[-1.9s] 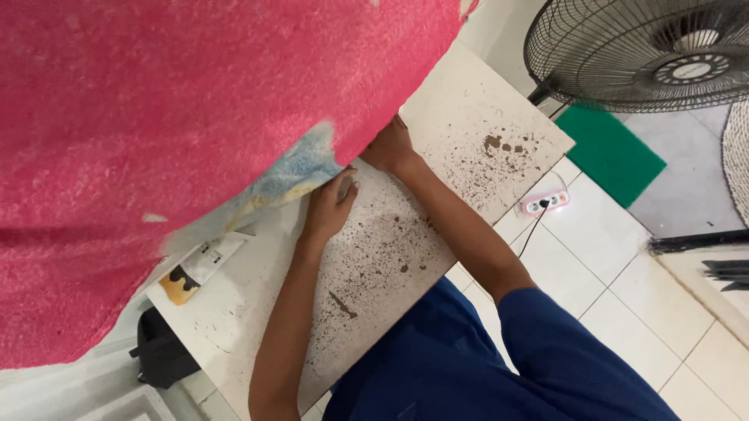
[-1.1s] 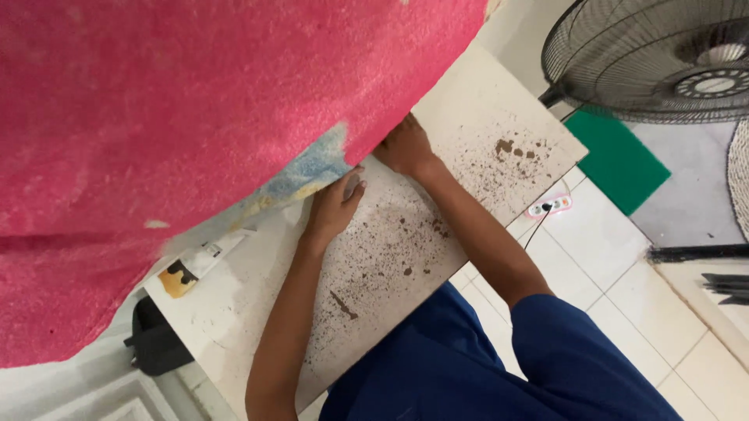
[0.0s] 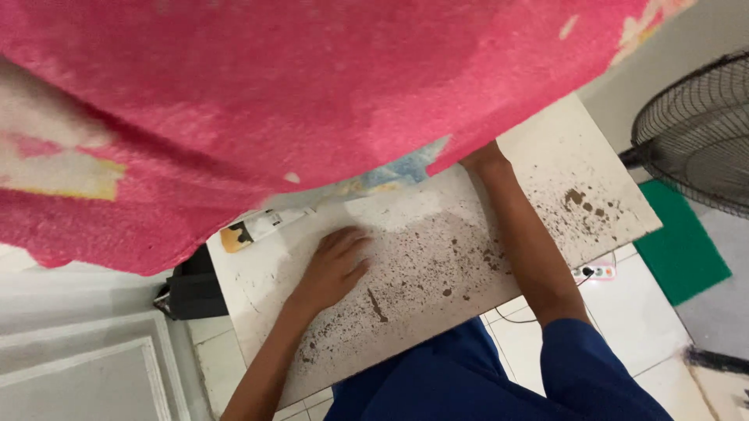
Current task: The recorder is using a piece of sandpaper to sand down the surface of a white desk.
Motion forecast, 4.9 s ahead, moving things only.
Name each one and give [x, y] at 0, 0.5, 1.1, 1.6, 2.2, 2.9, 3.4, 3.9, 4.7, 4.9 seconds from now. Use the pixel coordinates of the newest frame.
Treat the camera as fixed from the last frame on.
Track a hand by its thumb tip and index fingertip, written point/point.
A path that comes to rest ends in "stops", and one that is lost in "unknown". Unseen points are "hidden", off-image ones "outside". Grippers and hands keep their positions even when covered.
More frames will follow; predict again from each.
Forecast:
dark maroon sandpaper: hidden [331, 203] [319, 221] [318, 199] [311, 200] [310, 197] [309, 196] hidden hidden hidden
left hand: [367, 264]/[369, 241] [317, 251]/[314, 233] [318, 257]/[315, 234] [316, 254]/[314, 234] [312, 256]/[310, 236] [311, 255]/[308, 236] [315, 253]/[312, 233] stops
right hand: [422, 145]/[424, 128] [345, 169]/[342, 156] [327, 225]/[308, 204] [317, 202]/[313, 191] [317, 201]/[308, 184] [420, 136]/[424, 116] [397, 137]/[401, 114] [447, 180]/[449, 157] [419, 123]/[417, 100] [434, 117]/[431, 95]

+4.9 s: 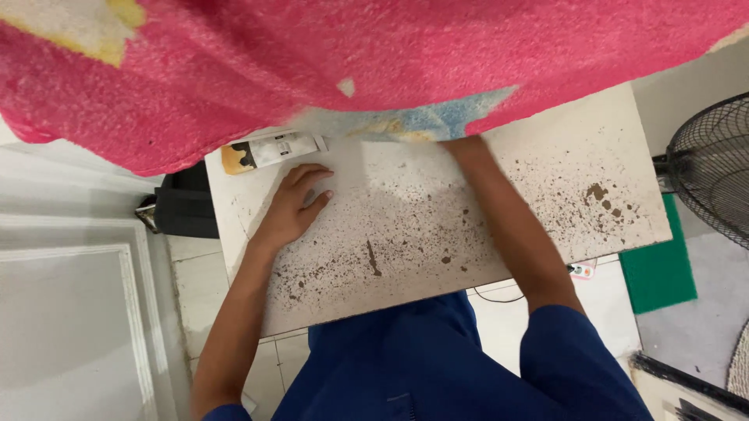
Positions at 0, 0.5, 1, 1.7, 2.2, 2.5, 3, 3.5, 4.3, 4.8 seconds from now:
dark maroon sandpaper: hidden hidden [331, 139] [506, 133] [370, 183] [340, 202] [442, 137] [357, 160] [388, 148] [375, 169]
left hand: [330, 196]/[331, 175] [333, 196]/[333, 175] [330, 195]/[331, 176] [327, 195]/[330, 180] [327, 190]/[329, 175] [324, 187]/[328, 175] [326, 190]/[329, 176] [316, 183]/[317, 166] stops
right hand: [482, 81]/[482, 57] [412, 86]/[412, 67] [337, 140]/[340, 131] [474, 160]/[490, 127] [349, 241]/[354, 187] [338, 259]/[328, 214] [418, 132]/[435, 100] [346, 215]/[340, 168] [361, 198]/[373, 147] [360, 226]/[362, 176]

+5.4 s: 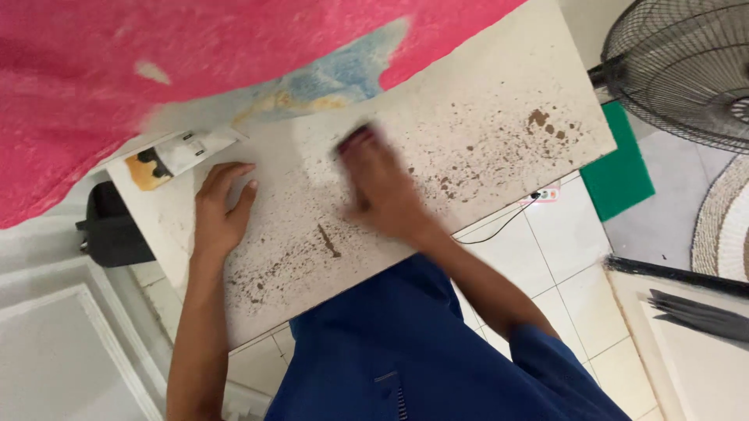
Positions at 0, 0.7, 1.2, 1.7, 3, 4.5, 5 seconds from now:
dark maroon sandpaper: [357, 144] [543, 113] [361, 190] [539, 137] [489, 159] [494, 156] [525, 141]
left hand: [253, 183]/[250, 167] [256, 183]/[253, 166] [261, 184]/[260, 168] [317, 211]/[317, 190] [322, 213]/[321, 193] [441, 166]/[451, 133] [438, 169]/[447, 137]
right hand: [340, 214]/[347, 152] [502, 135]/[532, 104] [346, 250]/[345, 200] [497, 163]/[527, 131] [448, 204]/[474, 164] [464, 193]/[482, 156] [482, 163]/[512, 133]

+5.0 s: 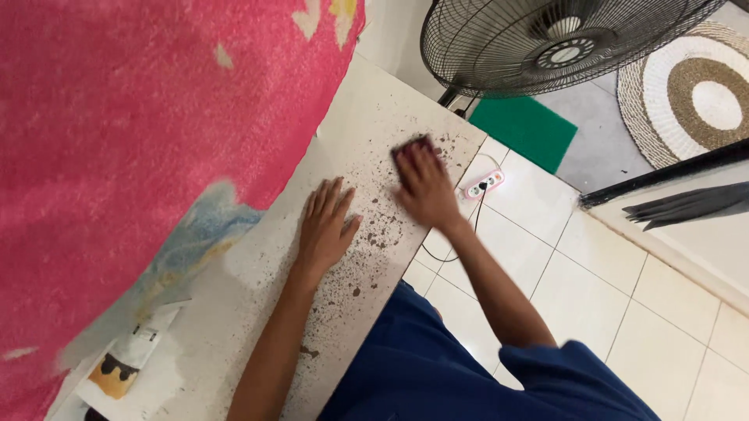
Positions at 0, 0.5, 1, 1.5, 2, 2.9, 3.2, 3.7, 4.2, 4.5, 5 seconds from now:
dark maroon sandpaper: [413, 153] [418, 161] [427, 138] [435, 156] [417, 165] [402, 103] [375, 196] [360, 119] [346, 131] [337, 137] [375, 63]
right hand: [392, 189]/[400, 153] [401, 199]/[404, 162] [402, 173]/[413, 138] [416, 190]/[424, 157] [391, 206]/[404, 166] [373, 135]/[389, 101] [357, 240]/[361, 197] [342, 154]/[346, 120] [330, 181]/[333, 128] [317, 156]/[315, 119] [347, 115]/[351, 72]

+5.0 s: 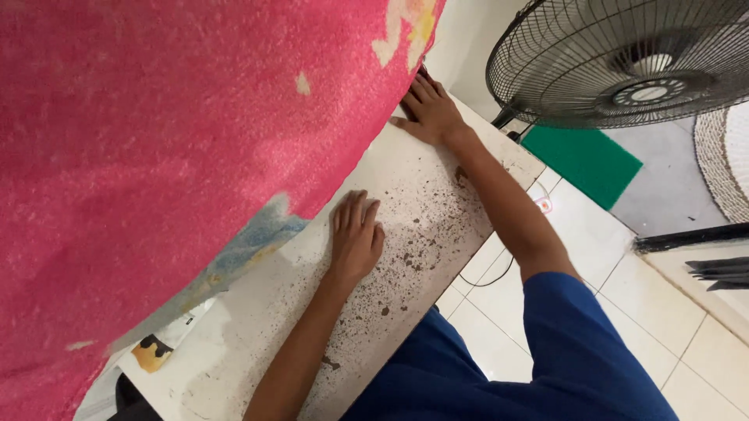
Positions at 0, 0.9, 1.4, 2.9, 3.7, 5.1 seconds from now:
dark maroon sandpaper: [421, 75] [428, 69] [441, 102] [502, 147] [479, 164] [462, 182]
right hand: [388, 124]/[396, 82] [400, 97]/[402, 73] [422, 127]/[425, 99] [474, 179]/[481, 149] [457, 198]/[463, 169] [438, 220]/[448, 184]

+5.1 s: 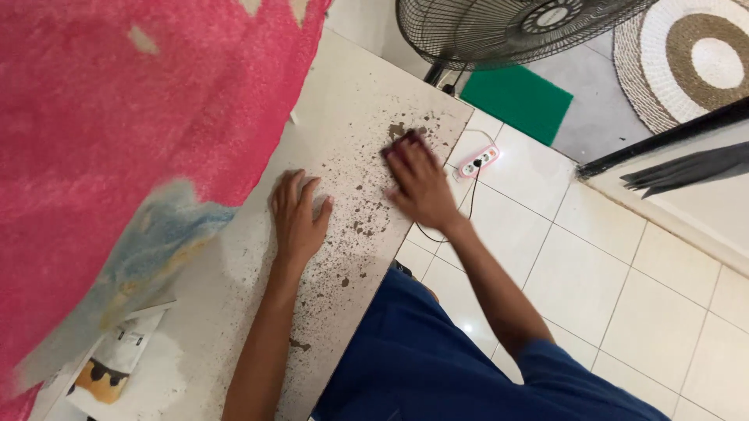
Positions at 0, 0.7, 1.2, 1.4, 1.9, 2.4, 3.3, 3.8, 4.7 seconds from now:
dark maroon sandpaper: [404, 147] [442, 94] [374, 218] [397, 159] [411, 118] [372, 204] [299, 188] [350, 97] [347, 95]
left hand: [330, 200]/[317, 179] [329, 200]/[317, 180] [361, 307]/[391, 260] outside outside outside/[398, 416] [290, 263]/[271, 234] stops
right hand: [386, 189]/[390, 152] [419, 125]/[428, 94] [371, 272]/[357, 234] [389, 203]/[384, 167] [391, 162]/[398, 121] [371, 250]/[360, 214] [301, 238]/[282, 201] [332, 140]/[326, 104] [331, 129]/[333, 98]

